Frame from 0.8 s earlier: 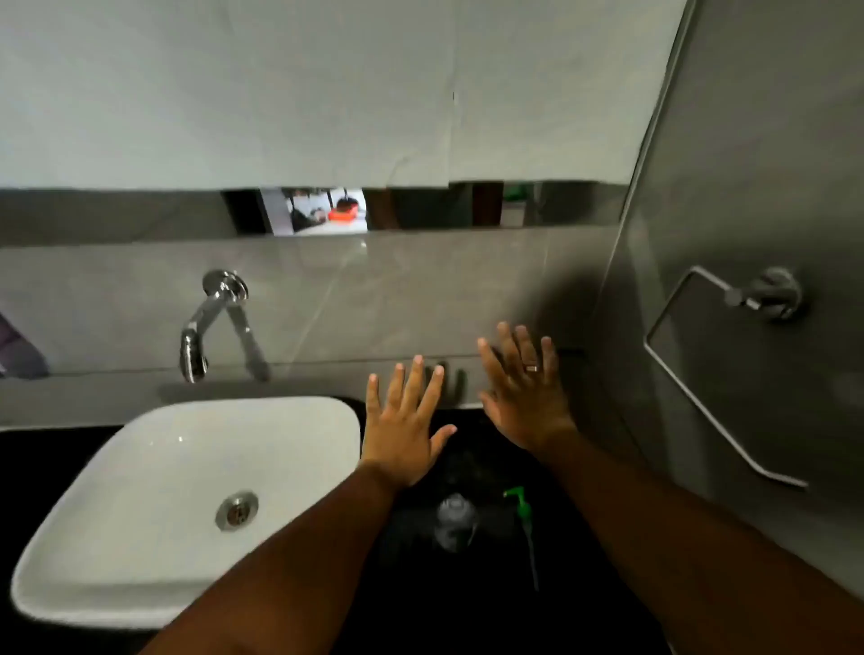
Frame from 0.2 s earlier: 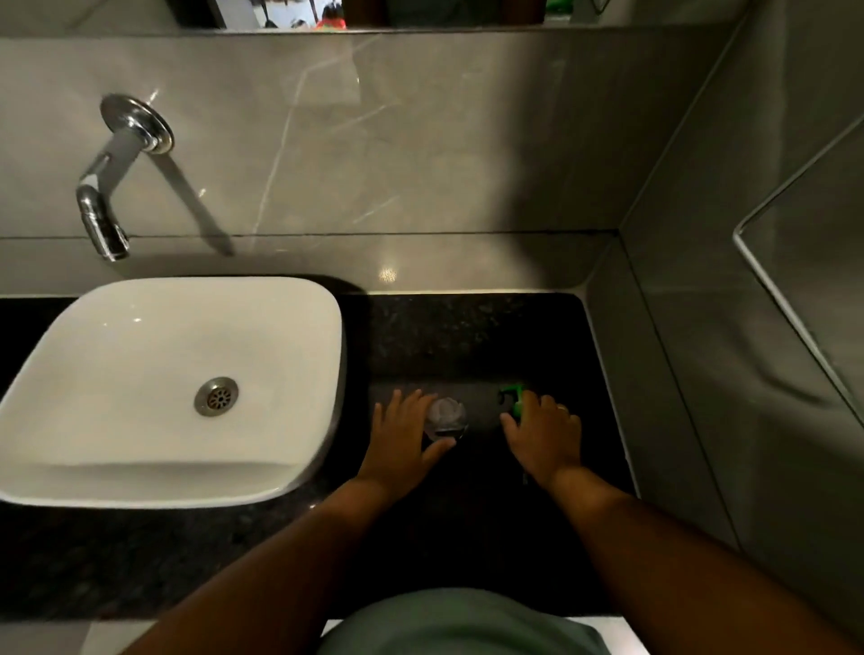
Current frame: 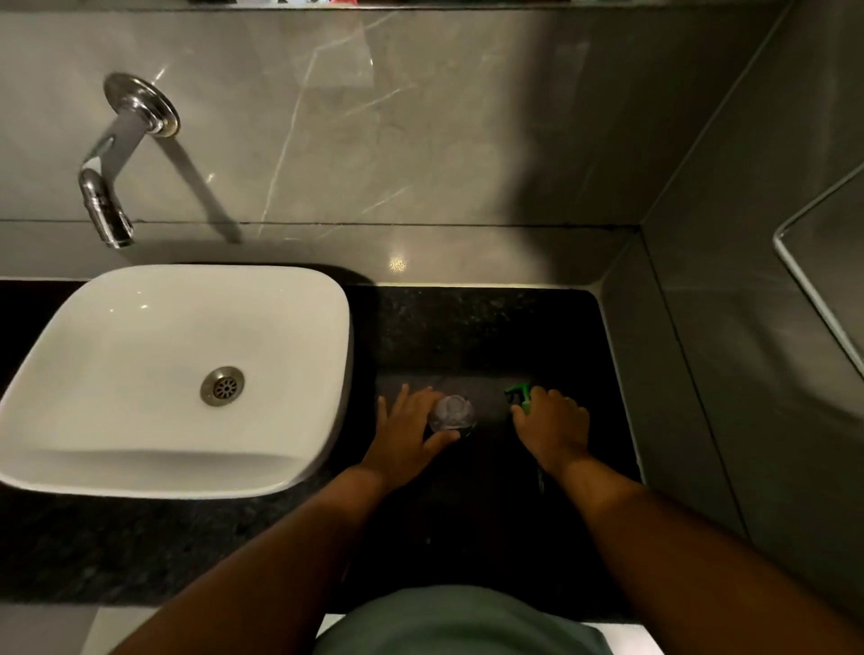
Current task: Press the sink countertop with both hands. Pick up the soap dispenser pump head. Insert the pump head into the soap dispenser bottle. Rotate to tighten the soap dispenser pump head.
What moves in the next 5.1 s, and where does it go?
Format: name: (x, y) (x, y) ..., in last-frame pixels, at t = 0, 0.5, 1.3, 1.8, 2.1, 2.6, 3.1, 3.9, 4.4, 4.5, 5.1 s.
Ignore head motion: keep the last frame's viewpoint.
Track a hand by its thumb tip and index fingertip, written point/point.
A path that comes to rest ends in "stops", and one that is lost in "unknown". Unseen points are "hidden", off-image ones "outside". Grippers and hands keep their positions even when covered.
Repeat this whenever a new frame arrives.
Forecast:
green soap pump head with tube: (525, 401) (491, 288) (451, 380) (453, 386) (462, 389) stops
clear soap bottle with green label: (454, 416) (451, 434) stops
right hand: (517, 405)/(536, 402) (480, 295)/(492, 304) (442, 389)/(450, 378) (449, 401)/(453, 371) (434, 406)/(463, 364) (442, 408)/(468, 356) (452, 411)/(460, 362) (455, 412)/(476, 361) (447, 406)/(466, 361) (439, 406)/(467, 361) (445, 410)/(458, 378)

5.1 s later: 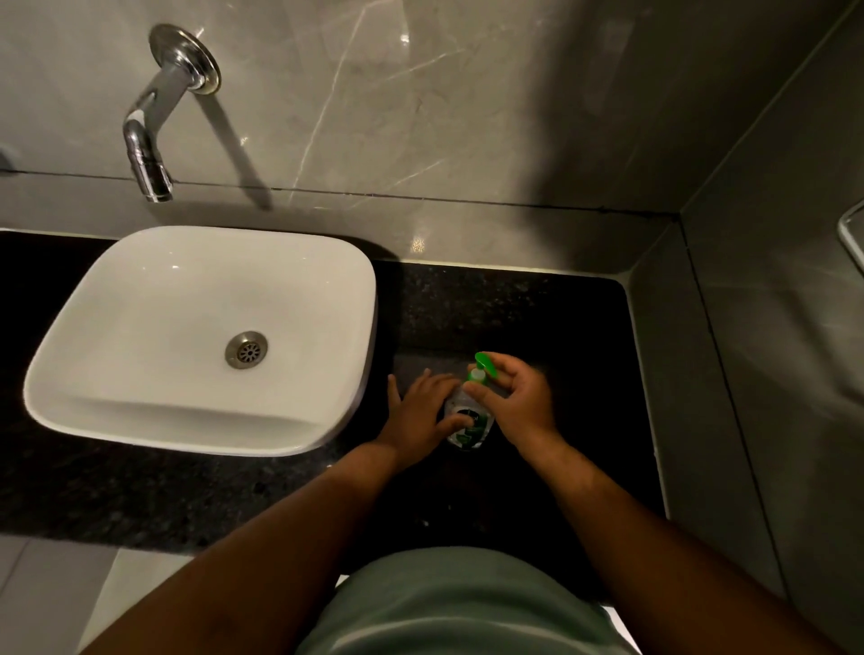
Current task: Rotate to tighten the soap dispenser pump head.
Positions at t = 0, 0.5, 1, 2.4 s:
clear soap bottle with green label: (470, 419) (469, 417) (467, 419) (473, 398)
right hand: (465, 388)/(480, 357) (453, 382)/(490, 377) (450, 377)/(497, 393) (475, 388)/(478, 371)

